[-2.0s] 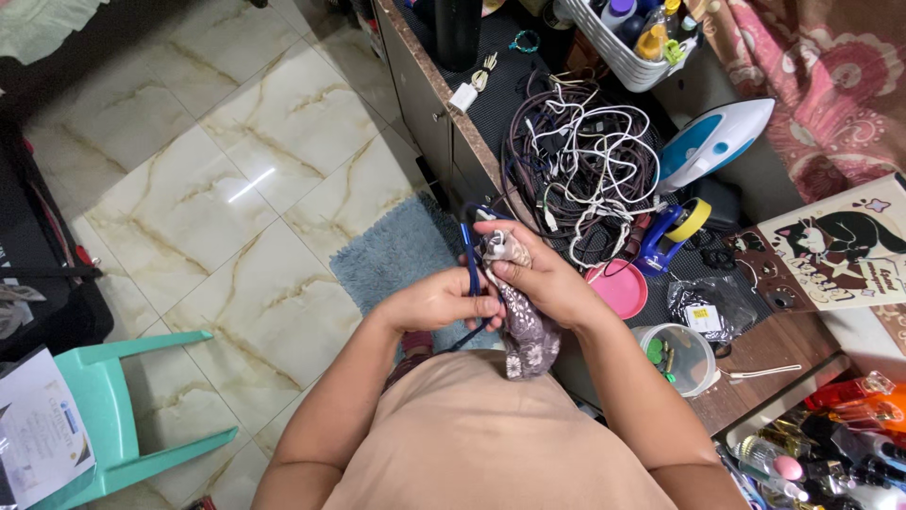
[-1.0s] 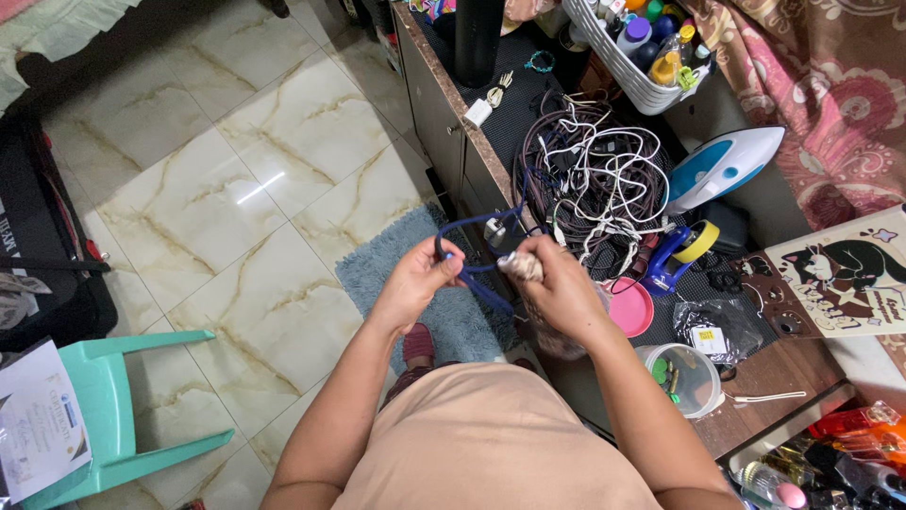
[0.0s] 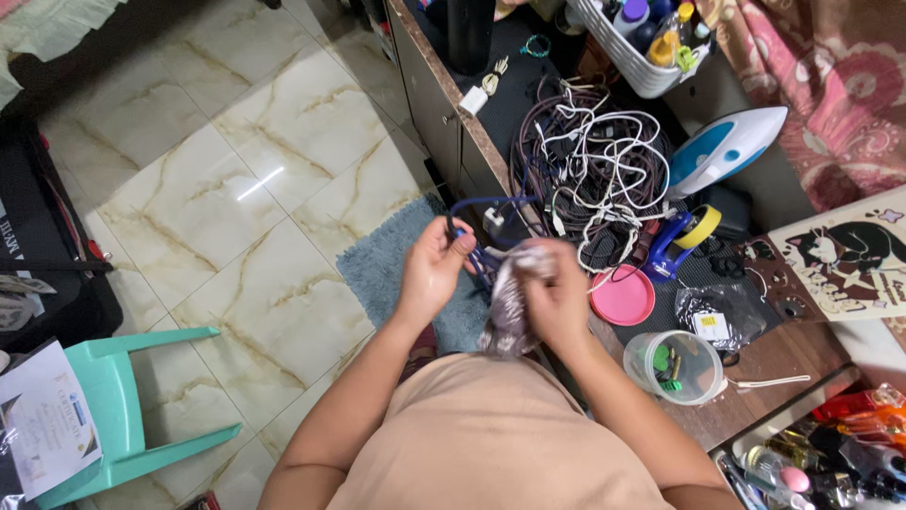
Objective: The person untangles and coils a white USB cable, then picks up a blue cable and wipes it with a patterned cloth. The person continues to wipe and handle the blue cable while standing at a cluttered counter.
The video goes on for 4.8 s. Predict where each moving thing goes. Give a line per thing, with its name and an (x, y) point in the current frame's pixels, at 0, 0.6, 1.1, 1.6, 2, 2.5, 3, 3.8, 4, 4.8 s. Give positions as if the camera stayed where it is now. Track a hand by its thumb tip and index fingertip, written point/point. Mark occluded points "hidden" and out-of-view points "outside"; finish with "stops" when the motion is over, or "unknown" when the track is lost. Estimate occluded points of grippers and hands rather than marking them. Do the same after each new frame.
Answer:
blue cable: (467, 244) (492, 248) (485, 228) (466, 238) (488, 237) (473, 257) (477, 259) (458, 243) (450, 246) (450, 237)
patterned cloth: (514, 297) (499, 310) (502, 297) (519, 305) (503, 308) (518, 314) (520, 310) (500, 309) (507, 311) (507, 296)
left hand: (473, 236)/(471, 234) (499, 261)/(493, 252) (486, 237)/(491, 240) (454, 222)/(462, 225) (488, 249)/(487, 251) (473, 242)/(477, 244) (457, 250)/(480, 254) (478, 255)/(480, 258) (466, 252)/(470, 255) (472, 244)/(477, 240)
right hand: (527, 273)/(530, 248) (497, 264)/(514, 249) (494, 263)/(500, 244) (517, 291)/(510, 271) (485, 275)/(497, 252) (496, 289)/(502, 270) (504, 293)/(510, 277) (487, 293)/(497, 268) (496, 295)/(504, 274) (516, 255)/(518, 241)

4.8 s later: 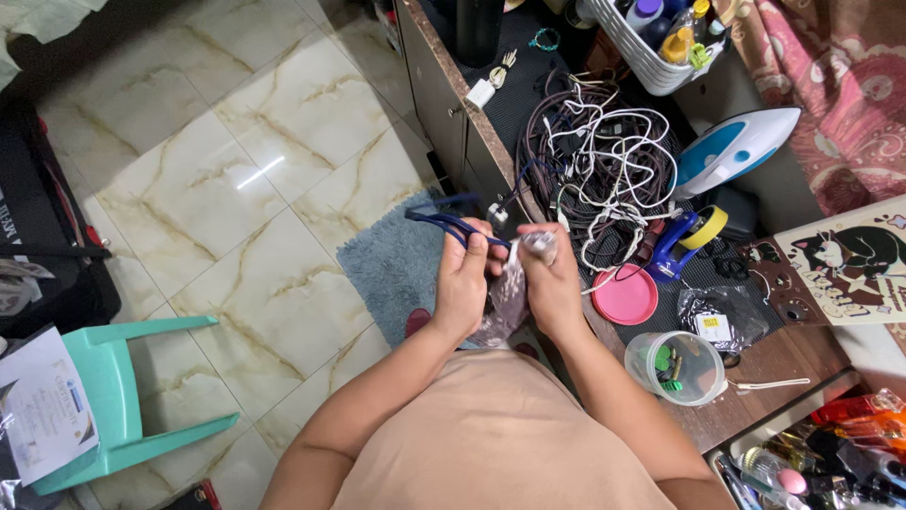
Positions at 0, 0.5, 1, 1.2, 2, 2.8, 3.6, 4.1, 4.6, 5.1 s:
blue cable: (456, 227) (454, 214) (460, 224) (460, 226) (459, 235) (453, 238) (474, 248) (481, 260) (472, 243) (479, 223)
patterned cloth: (512, 288) (510, 286) (506, 305) (513, 300) (496, 307) (510, 303) (514, 290) (535, 289) (522, 304) (504, 293)
left hand: (478, 234)/(483, 231) (474, 223)/(483, 221) (489, 233)/(489, 231) (487, 237)/(487, 232) (496, 254)/(495, 248) (490, 250)/(486, 245) (495, 296)/(485, 281) (492, 312)/(489, 284) (492, 265)/(490, 265) (481, 255)/(492, 243)
right hand: (522, 246)/(524, 231) (525, 262)/(521, 235) (513, 266)/(519, 245) (519, 274)/(518, 251) (504, 278)/(505, 258) (516, 262)/(517, 248) (497, 262)/(501, 238) (517, 263)/(517, 243) (497, 277)/(501, 262) (484, 268)/(491, 256)

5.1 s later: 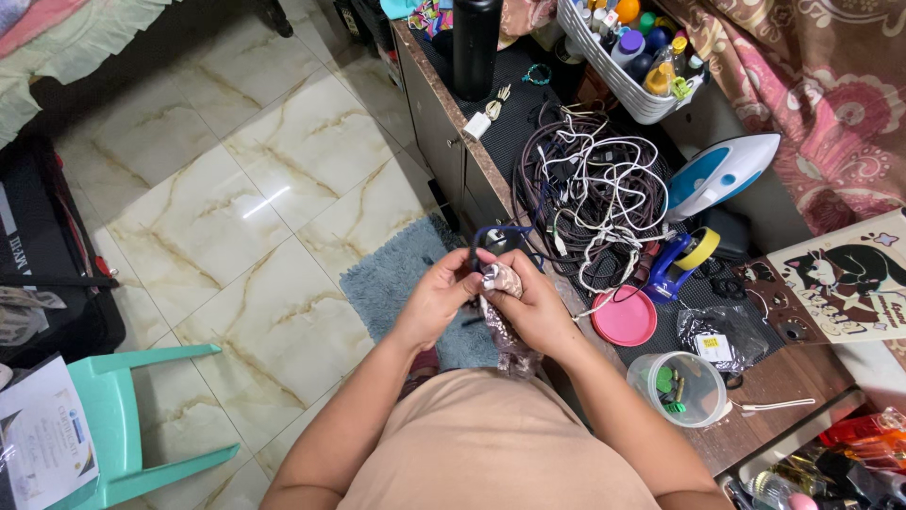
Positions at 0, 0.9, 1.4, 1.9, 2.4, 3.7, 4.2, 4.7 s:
blue cable: (478, 246) (466, 251) (470, 242) (463, 243) (458, 238) (491, 260) (486, 283) (461, 264)
patterned cloth: (504, 315) (506, 312) (521, 325) (514, 328) (546, 301) (507, 324) (511, 307) (539, 339)
left hand: (481, 277)/(492, 266) (479, 263)/(492, 262) (478, 251)/(493, 255) (469, 254)/(486, 256) (456, 252)/(460, 232) (488, 268)/(499, 266) (495, 269)/(497, 270) (450, 240)/(456, 239)
right hand: (484, 290)/(491, 278) (495, 289)/(504, 276) (510, 296)/(517, 282) (497, 301)/(505, 288) (556, 272)/(570, 258) (495, 298)/(503, 284) (502, 290)/(513, 277) (522, 308)/(533, 296)

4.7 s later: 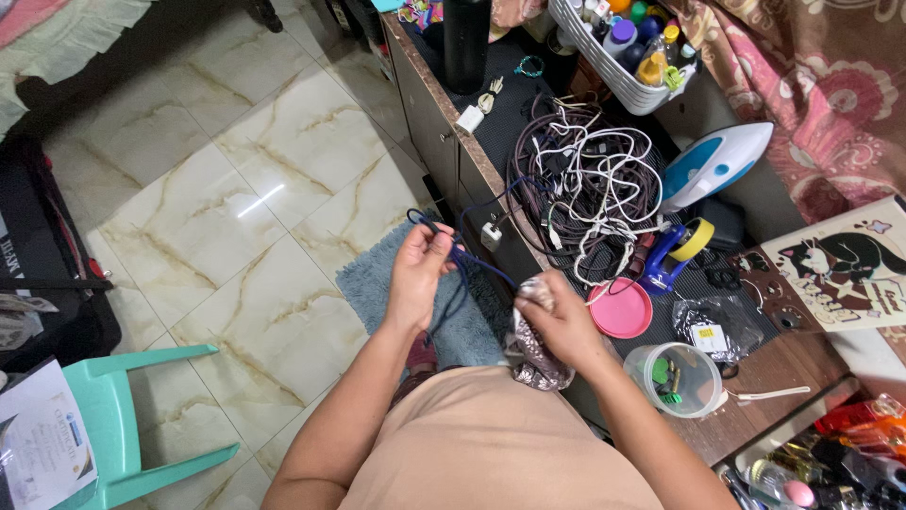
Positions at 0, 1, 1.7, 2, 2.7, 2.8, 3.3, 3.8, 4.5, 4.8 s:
blue cable: (456, 261) (478, 268) (495, 282) (478, 262) (455, 244) (452, 239) (443, 235) (448, 241) (472, 282) (466, 280)
patterned cloth: (535, 334) (562, 324) (524, 298) (539, 335) (503, 301) (515, 325) (535, 329) (531, 336) (553, 233) (497, 314)
left hand: (445, 236)/(451, 235) (460, 236)/(466, 238) (504, 256)/(505, 252) (471, 235)/(477, 236) (447, 238)/(463, 227) (443, 234)/(457, 224) (419, 224)/(436, 208) (432, 230)/(449, 214) (482, 291)/(480, 283) (469, 297)/(464, 292)
right hand: (518, 304)/(528, 291) (546, 281)/(566, 256) (513, 282)/(519, 271) (527, 304)/(531, 293) (504, 313)/(501, 294) (509, 317)/(511, 303) (526, 301)/(529, 292) (526, 300)/(526, 291) (511, 296)/(527, 264) (497, 304)/(501, 279)

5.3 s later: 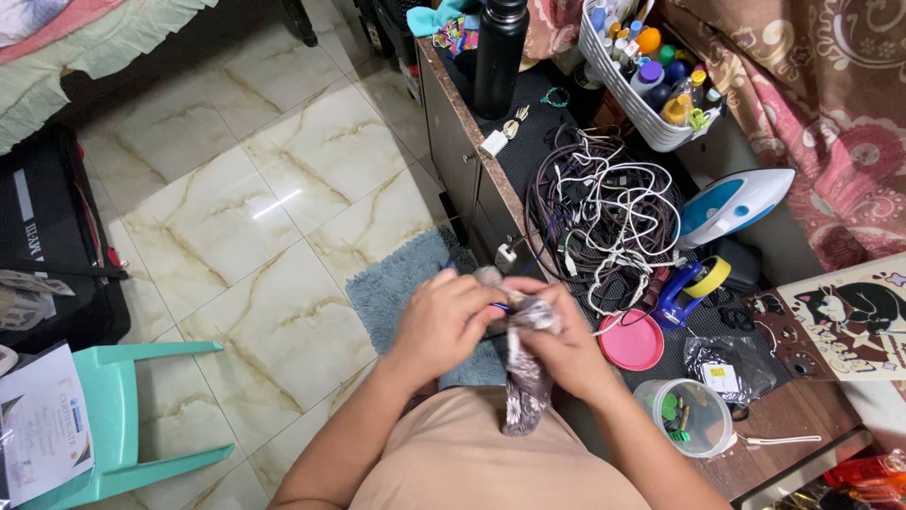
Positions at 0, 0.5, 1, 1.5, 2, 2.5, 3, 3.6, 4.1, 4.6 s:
blue cable: (498, 305) (495, 294) (474, 304) (477, 305) (494, 307) (493, 313) (437, 261) (485, 281) (448, 268) (462, 261)
patterned cloth: (525, 351) (520, 347) (516, 343) (504, 336) (515, 325) (537, 309) (542, 292) (520, 307) (543, 337) (512, 332)
left hand: (494, 314)/(498, 301) (490, 294)/(488, 286) (469, 289)/(474, 300) (467, 293)/(461, 302) (488, 308)/(483, 316) (490, 325)/(490, 322) (411, 256)/(423, 267) (499, 301)/(507, 282) (426, 250)/(435, 257) (492, 276)/(497, 276)
right hand: (522, 331)/(531, 310) (522, 333)/(537, 314) (527, 334)/(529, 311) (511, 336)/(512, 313) (519, 330)/(523, 307) (537, 333)/(529, 309) (553, 307)/(561, 296) (526, 314)/(521, 291) (541, 310)/(547, 294) (506, 318)/(510, 302)

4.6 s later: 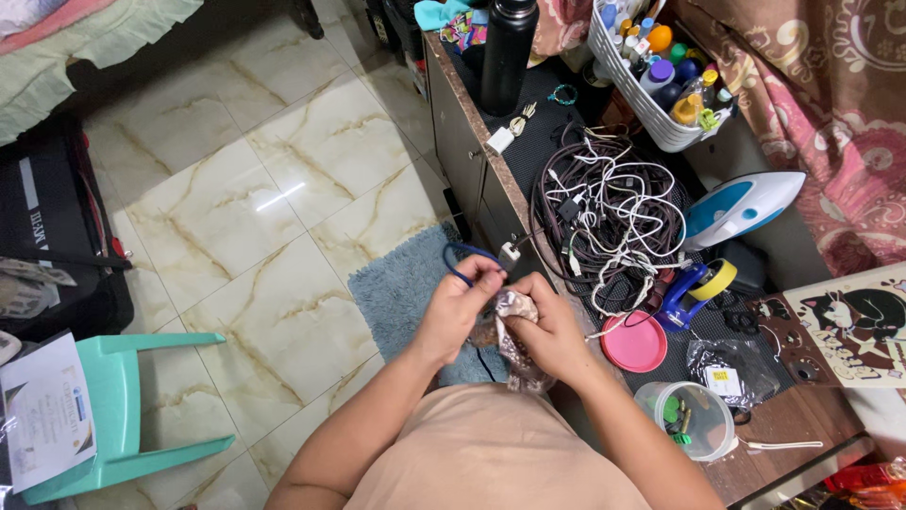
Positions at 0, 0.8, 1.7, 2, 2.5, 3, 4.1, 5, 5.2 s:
blue cable: (467, 259) (451, 265) (434, 253) (409, 247) (482, 273) (477, 258) (510, 251) (492, 248) (485, 246)
patterned cloth: (515, 331) (523, 327) (536, 336) (558, 349) (529, 330) (528, 330) (538, 309) stops
left hand: (497, 275)/(501, 275) (505, 268)/(510, 272) (462, 241)/(472, 250) (395, 207)/(416, 202) (514, 271)/(534, 267) (502, 248)/(514, 258) (538, 254)/(551, 251) (522, 248)/(529, 246) (514, 250)/(522, 247)
right hand: (510, 317)/(513, 302) (517, 298)/(526, 285) (534, 307)/(542, 293) (562, 310)/(572, 301) (521, 300)/(527, 289) (532, 304)/(541, 292) (561, 268)/(574, 263) (572, 275)/(575, 275) (588, 284)/(590, 281)

